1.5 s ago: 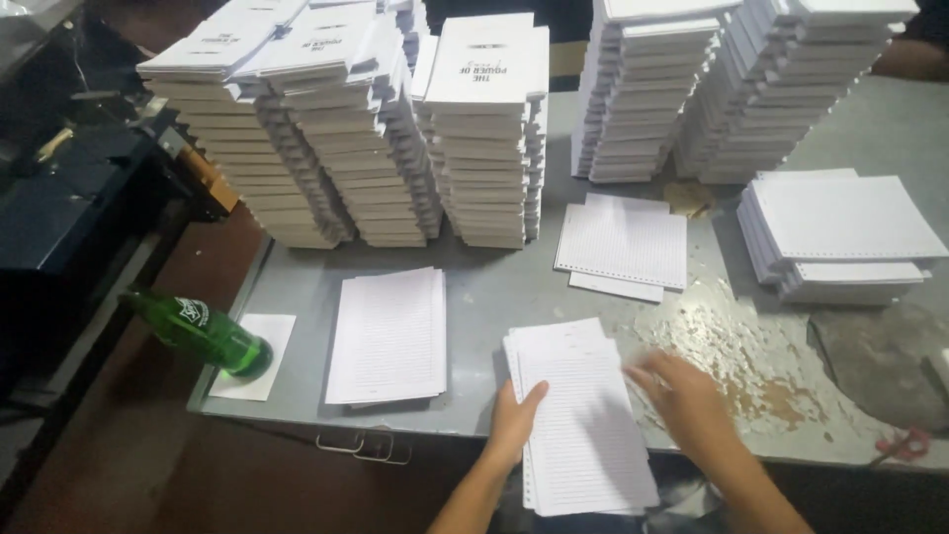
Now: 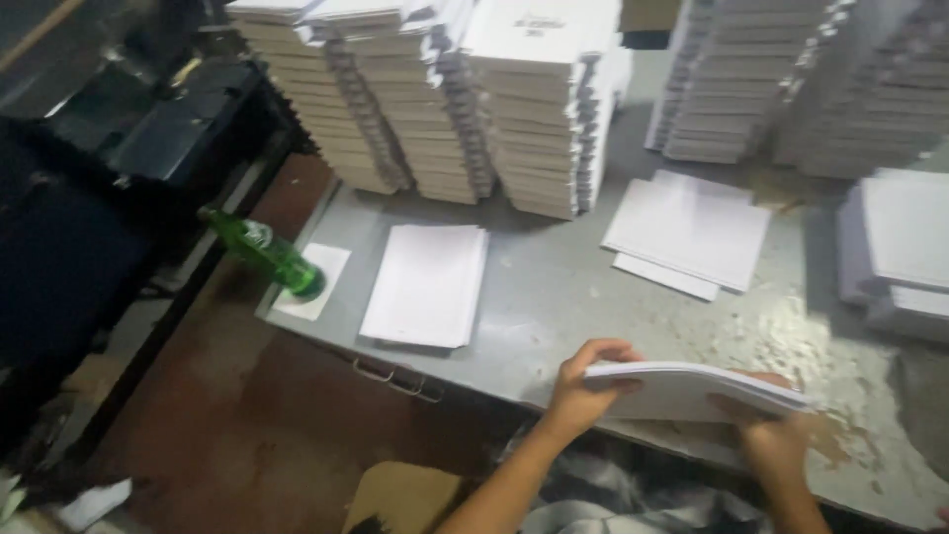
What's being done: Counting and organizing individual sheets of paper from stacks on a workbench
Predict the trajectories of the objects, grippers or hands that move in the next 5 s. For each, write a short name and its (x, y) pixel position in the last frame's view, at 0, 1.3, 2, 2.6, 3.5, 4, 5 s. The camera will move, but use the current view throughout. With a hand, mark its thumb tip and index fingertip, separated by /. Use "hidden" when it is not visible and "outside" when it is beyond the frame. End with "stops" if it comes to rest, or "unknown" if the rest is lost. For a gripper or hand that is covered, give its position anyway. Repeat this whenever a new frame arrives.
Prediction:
thick sheaf of punched lined paper: (694, 390) (687, 391) (689, 394) (672, 386) outside outside outside
left hand: (642, 385)/(626, 350) (631, 384)/(619, 364) (622, 379)/(616, 370) (603, 381)/(592, 357) (609, 365)/(617, 368) (608, 361)/(615, 366) (619, 355)/(627, 364)
right hand: (720, 399)/(737, 382) (704, 426)/(712, 390) (732, 414)/(740, 392) (719, 420)/(720, 401) (935, 347)/outside outside (703, 250)/(691, 212)

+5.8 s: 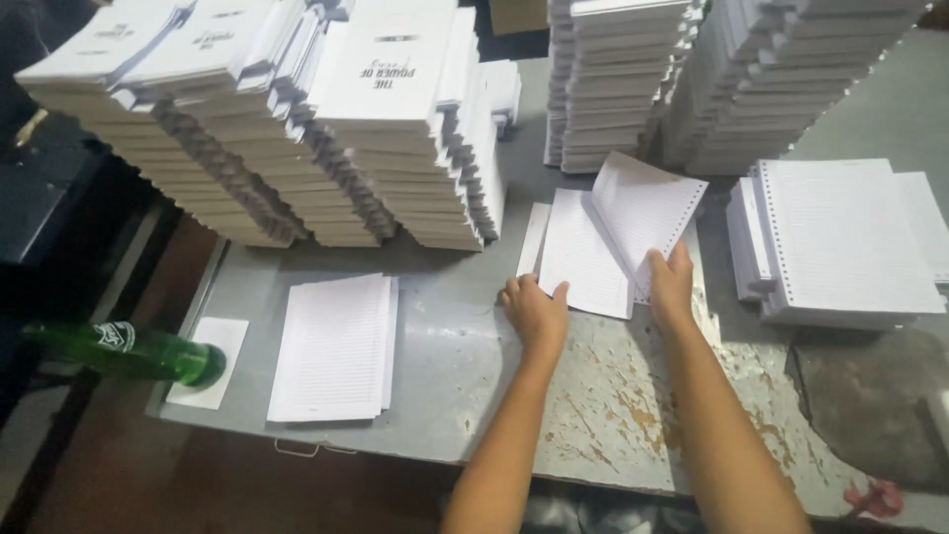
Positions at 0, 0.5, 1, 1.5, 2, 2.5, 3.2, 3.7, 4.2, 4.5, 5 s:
thin sheaf of punched lined paper: (647, 217) (680, 207) (669, 227) (653, 363) (562, 436) (510, 452) (520, 452) (564, 461) (606, 466) (605, 441) (602, 384)
thin sheaf of punched lined paper: (584, 255) (568, 264) (487, 367) (558, 463) hidden hidden hidden hidden hidden hidden hidden
thin sheaf of punched lined paper: (532, 242) (532, 242) (532, 242) (532, 242) (532, 242) (584, 252) (709, 404) hidden hidden hidden hidden
left hand: (565, 284)/(534, 277) (559, 313)/(548, 307) (472, 430)/(473, 412) (496, 445)/(509, 428) (472, 395)/(512, 412) (438, 451)/(439, 431) (454, 450)/(458, 432) (498, 469)/(490, 441) (552, 480)/(523, 424) (548, 447)/(544, 431) (536, 410)/(520, 387)
right hand: (651, 251)/(667, 230) (682, 243)/(703, 220) (687, 256)/(694, 234) (695, 392)/(692, 354) (579, 500)/(536, 468) (565, 305)/(570, 266) (738, 480)/(721, 444) (633, 465)/(715, 407) (665, 475)/(664, 418) (661, 446)/(654, 434) (667, 411)/(660, 401)

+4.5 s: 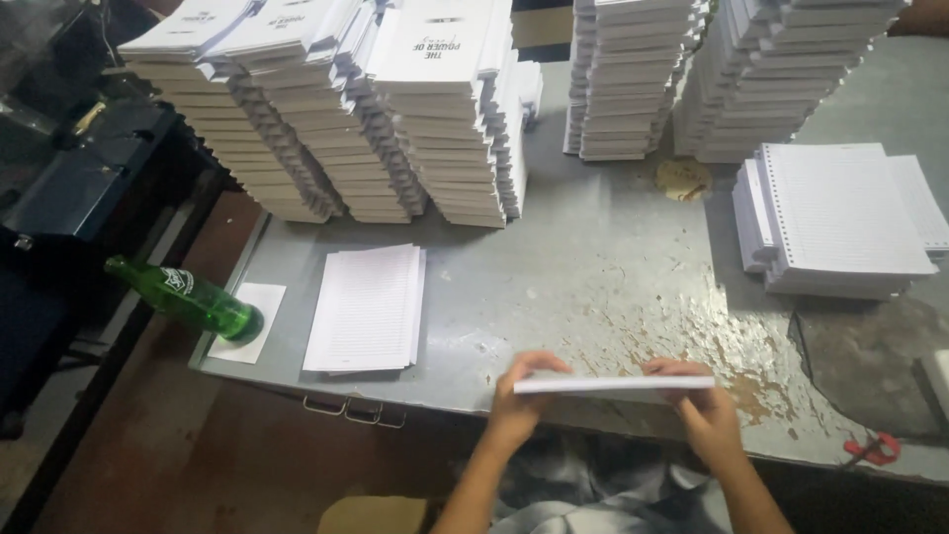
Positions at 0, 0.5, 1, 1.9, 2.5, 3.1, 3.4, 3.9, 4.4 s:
thin sheaf of punched lined paper: (614, 384) (610, 344) (630, 228) (620, 233) stops
loose bundle of lined sheets: (365, 310) (365, 310) (365, 310) (366, 305) (371, 306) (337, 356) (364, 402) (521, 405) (552, 417)
left hand: (563, 381)/(559, 370) (550, 362)/(536, 346) (352, 313)/(313, 301) (350, 324)/(319, 310) (350, 322)/(329, 311) (315, 371)/(304, 359) (344, 422)/(339, 407) (474, 426)/(479, 393) (509, 435)/(501, 428)
right hand: (666, 392)/(659, 380) (672, 371)/(666, 364) (662, 246)/(685, 238) (669, 262)/(671, 240) (665, 266)/(659, 249) (670, 272)/(659, 252) (658, 281)/(638, 264) (624, 420)/(577, 440) (623, 433)/(609, 420)

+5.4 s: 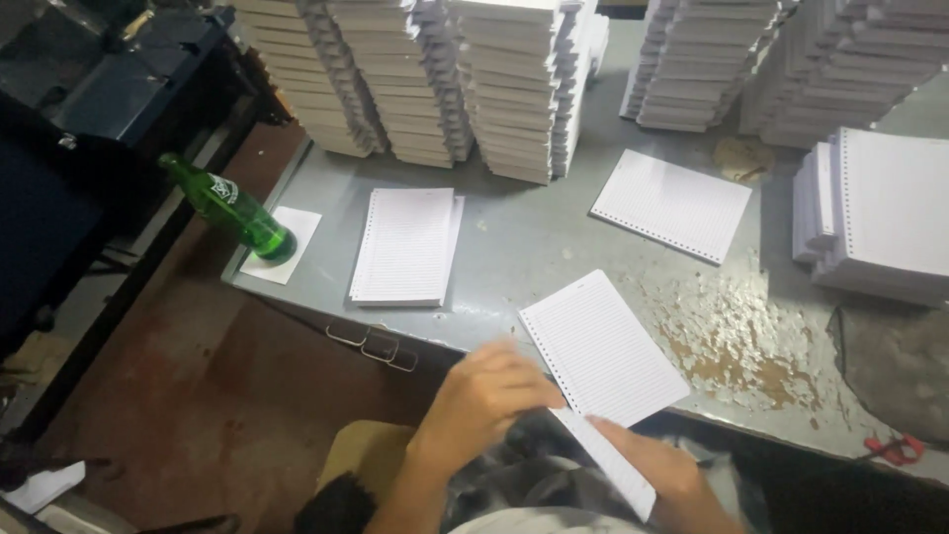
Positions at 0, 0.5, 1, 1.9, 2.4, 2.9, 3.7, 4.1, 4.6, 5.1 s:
loose bundle of lined sheets: (601, 457) (569, 385) (611, 378) (590, 385) (593, 387) (570, 341) (620, 377) (617, 378) (625, 364) (620, 371)
left hand: (560, 408)/(558, 405) (535, 361)/(518, 351) (534, 351)/(527, 342) (467, 313)/(547, 318) (525, 356)/(541, 337) (518, 348)/(532, 323) (547, 379)/(556, 372) (553, 379)/(546, 402) (561, 374)/(566, 351) (568, 365)/(578, 343)
right hand: (609, 474)/(597, 431) (643, 445)/(636, 423) (649, 410)/(656, 388) (628, 444)/(634, 429) (639, 432)/(643, 424) (660, 392)/(654, 370) (648, 417)/(648, 389) (646, 417)/(648, 386) (652, 421)/(662, 383) (666, 408)/(676, 378)

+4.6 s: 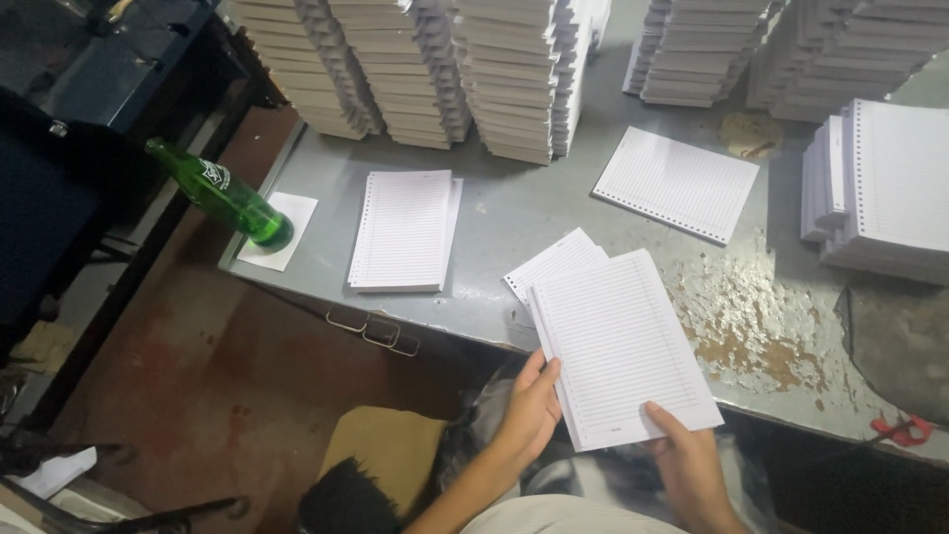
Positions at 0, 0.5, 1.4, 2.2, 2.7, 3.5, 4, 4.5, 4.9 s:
loose bundle of lined sheets: (623, 352) (617, 359) (618, 368) (607, 359) (646, 364) (612, 350) (646, 321) stops
left hand: (558, 362)/(563, 339) (564, 353)/(575, 331) (586, 356)/(603, 338) (584, 349)/(599, 336) (595, 349)/(599, 328) (571, 341)/(585, 331) (597, 321)/(604, 301) (604, 333)/(606, 312) (615, 396)/(602, 336)
right hand: (649, 409)/(659, 371) (663, 396)/(674, 366) (650, 397)/(640, 364) (639, 394)/(625, 366) (660, 458)/(669, 438) (651, 390)/(647, 360) (690, 369)/(734, 334) (628, 403)/(625, 357) (628, 396)/(625, 356)

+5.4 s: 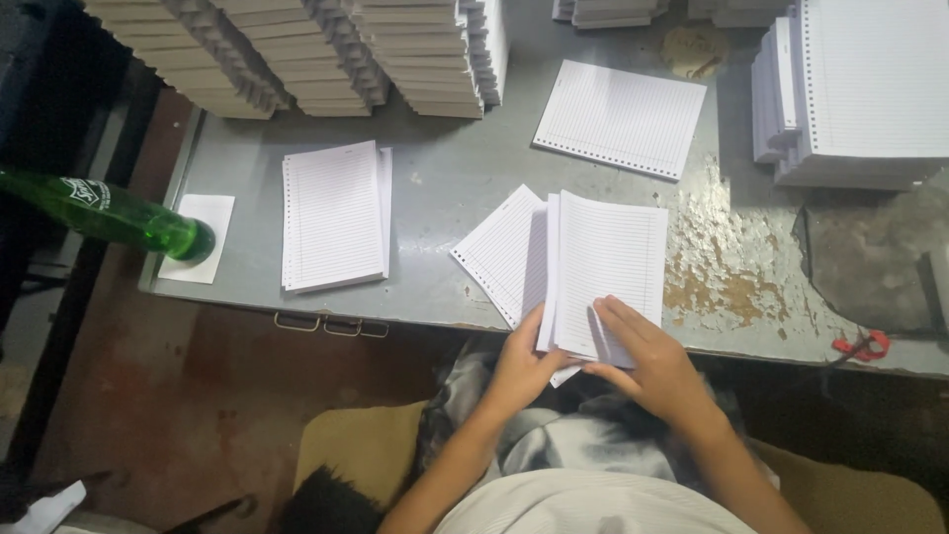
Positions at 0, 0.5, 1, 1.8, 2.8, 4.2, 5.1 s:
loose bundle of lined sheets: (605, 279) (602, 280) (604, 279) (598, 287) (547, 284) (544, 273) (544, 273)
single lined sheet: hidden (594, 275) (871, 249) (751, 272) (750, 271) (581, 313) (567, 267)
left hand: (573, 346)/(557, 294) (579, 312)/(544, 293) (552, 310)/(553, 290) (577, 326)/(589, 322) (531, 343)/(541, 342) (545, 325)/(539, 302) (544, 337)/(565, 350)
right hand: (588, 366)/(595, 309) (613, 331)/(610, 307) (896, 339)/(913, 313) (661, 347)/(628, 304) (711, 375)/(692, 293) (667, 353)/(668, 331) (616, 335)/(579, 313)

